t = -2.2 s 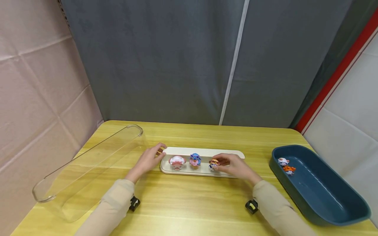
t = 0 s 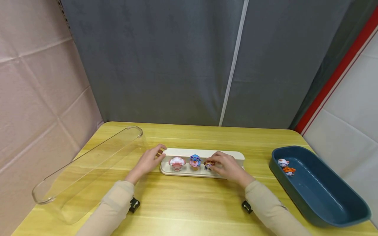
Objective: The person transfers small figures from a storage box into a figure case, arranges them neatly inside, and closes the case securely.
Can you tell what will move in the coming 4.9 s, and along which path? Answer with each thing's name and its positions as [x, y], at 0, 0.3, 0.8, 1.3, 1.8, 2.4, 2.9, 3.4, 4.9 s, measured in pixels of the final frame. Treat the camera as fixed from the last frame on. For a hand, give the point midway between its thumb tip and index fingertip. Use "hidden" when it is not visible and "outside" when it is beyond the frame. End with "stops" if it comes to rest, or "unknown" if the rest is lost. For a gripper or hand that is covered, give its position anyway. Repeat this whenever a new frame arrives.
right hand: [208, 166] [209, 165] [219, 160] [232, 159] [245, 156] [262, 152] [281, 144] [292, 148] [283, 162]

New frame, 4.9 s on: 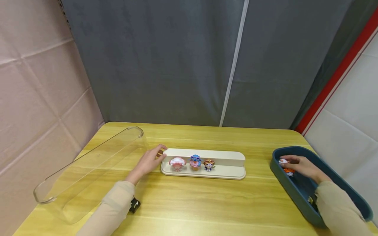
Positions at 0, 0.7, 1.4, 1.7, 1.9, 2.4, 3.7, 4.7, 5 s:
small figure with white hat: [283, 162] [284, 162] [293, 159] [295, 156] [295, 154] [288, 151] [247, 163] [227, 167] [226, 167]
right hand: [283, 162] [283, 162] [293, 158] [296, 155] [296, 153] [288, 150] [245, 163] [225, 167] [224, 167]

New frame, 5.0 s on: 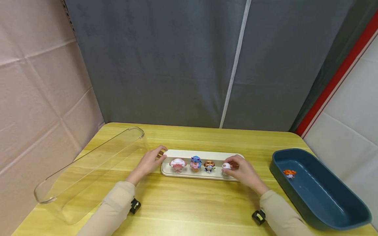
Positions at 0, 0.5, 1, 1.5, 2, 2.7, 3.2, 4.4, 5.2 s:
right hand: [224, 168] [222, 169] [222, 169] [223, 168] [231, 164] [257, 152] [280, 150] [291, 171] [289, 176]

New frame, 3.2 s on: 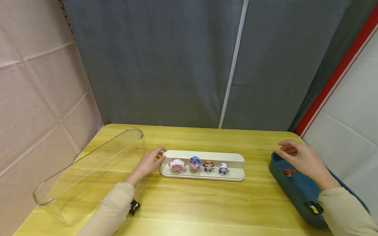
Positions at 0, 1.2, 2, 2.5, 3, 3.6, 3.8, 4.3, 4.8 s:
small figure with orange hat: [289, 173] [289, 173] [288, 173] [289, 170] [294, 165] [293, 155] [290, 153] [280, 153] [263, 154]
right hand: [279, 150] [290, 170] [288, 175] [289, 172] [295, 165] [295, 155] [293, 153] [281, 152] [264, 153]

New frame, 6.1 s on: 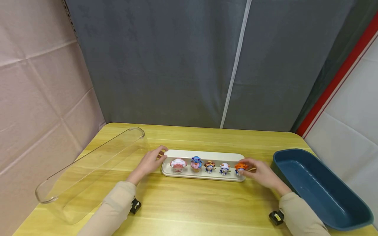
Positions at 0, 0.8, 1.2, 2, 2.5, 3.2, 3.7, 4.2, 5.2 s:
right hand: [239, 169] [238, 170] [239, 170] [248, 169] [245, 175] stops

